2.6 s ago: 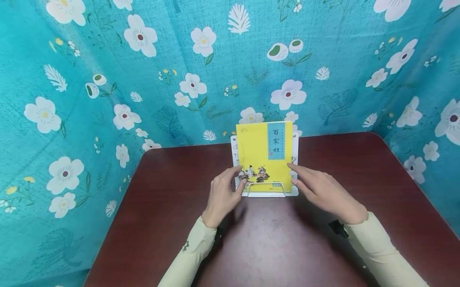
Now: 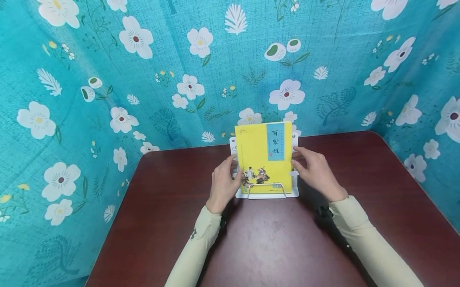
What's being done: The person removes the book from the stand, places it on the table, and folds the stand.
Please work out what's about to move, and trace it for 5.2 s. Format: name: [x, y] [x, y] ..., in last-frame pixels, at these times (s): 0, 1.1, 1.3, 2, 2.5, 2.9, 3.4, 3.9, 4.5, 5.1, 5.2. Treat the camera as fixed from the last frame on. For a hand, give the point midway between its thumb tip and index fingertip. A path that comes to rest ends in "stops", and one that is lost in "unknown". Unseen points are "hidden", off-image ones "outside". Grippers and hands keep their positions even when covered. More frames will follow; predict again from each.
yellow book: [264, 158] [264, 158] [264, 158] [264, 155] [264, 151] [264, 147] [265, 141] [265, 134] [265, 134] [272, 135] [273, 136]
left hand: [243, 161] [243, 162] [244, 162] [242, 159] [241, 155] [242, 152] [241, 146] [240, 140] [240, 140] [245, 142] [248, 143]
right hand: [298, 155] [295, 156] [295, 156] [295, 152] [295, 149] [295, 145] [296, 139] [297, 133] [298, 132] [304, 132] [306, 132]

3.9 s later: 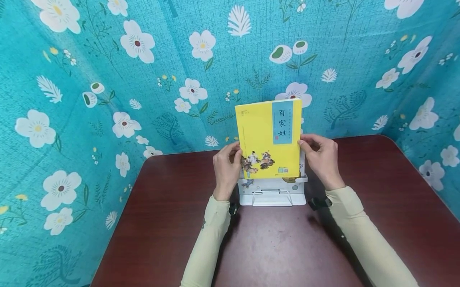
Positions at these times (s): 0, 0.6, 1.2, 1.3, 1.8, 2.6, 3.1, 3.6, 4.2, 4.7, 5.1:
yellow book: [270, 140] [270, 139] [277, 141] [279, 141] [291, 145] [317, 151] [330, 156] [340, 160] [350, 164] [354, 170] [358, 176]
left hand: [244, 145] [244, 145] [250, 148] [252, 148] [263, 152] [287, 156] [299, 160] [307, 161] [317, 166] [322, 171] [327, 178]
right hand: [304, 138] [305, 137] [311, 137] [314, 137] [329, 140] [358, 146] [371, 151] [378, 156] [387, 162] [391, 167] [395, 173]

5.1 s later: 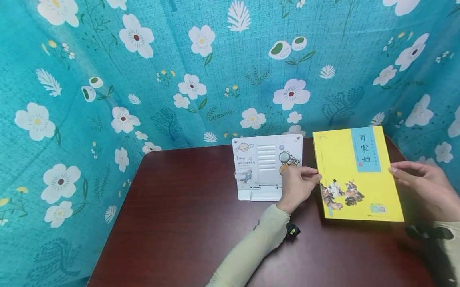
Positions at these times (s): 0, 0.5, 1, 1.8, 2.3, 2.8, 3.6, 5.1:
yellow book: [354, 171] [355, 181] [354, 187] [352, 196] [351, 197] stops
left hand: [324, 174] [326, 183] [326, 188] [324, 198] [324, 201] [325, 201] [327, 203] [287, 171]
right hand: [391, 169] [392, 178] [392, 182] [387, 190] unknown

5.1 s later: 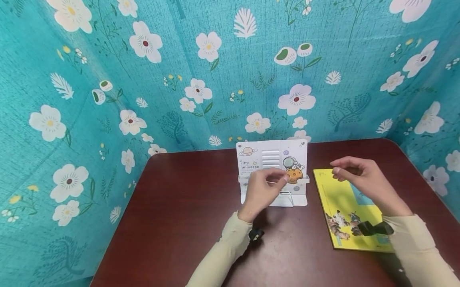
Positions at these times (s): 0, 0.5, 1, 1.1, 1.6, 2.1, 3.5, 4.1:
left hand: [291, 176] [267, 169] [246, 161] [243, 161] [239, 161] [239, 163] [244, 167] [244, 168]
right hand: [337, 169] [321, 164] [314, 160] stops

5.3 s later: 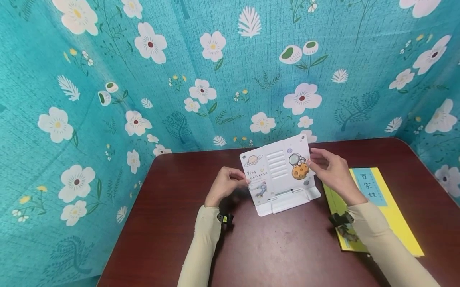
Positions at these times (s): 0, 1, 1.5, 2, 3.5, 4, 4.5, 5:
white folding book stand: [279, 174] [283, 183] [284, 185] [288, 186] [285, 182] stops
left hand: [253, 182] [269, 201] [276, 206] [288, 208] [280, 190] [281, 191] [280, 191] [277, 193]
right hand: [314, 157] [298, 163] [293, 165] [291, 167] [289, 175] [291, 186] [292, 195] [288, 202]

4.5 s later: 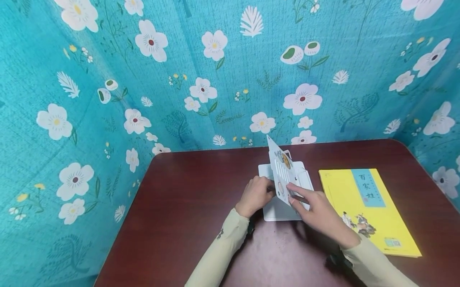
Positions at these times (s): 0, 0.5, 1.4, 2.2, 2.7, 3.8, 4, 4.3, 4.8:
left hand: [280, 191] [276, 193] [278, 194] [276, 196] [273, 197] [269, 163] stops
right hand: [292, 195] [289, 202] [293, 196] [298, 192] [297, 192] [289, 196] [287, 197] [286, 198] [281, 202]

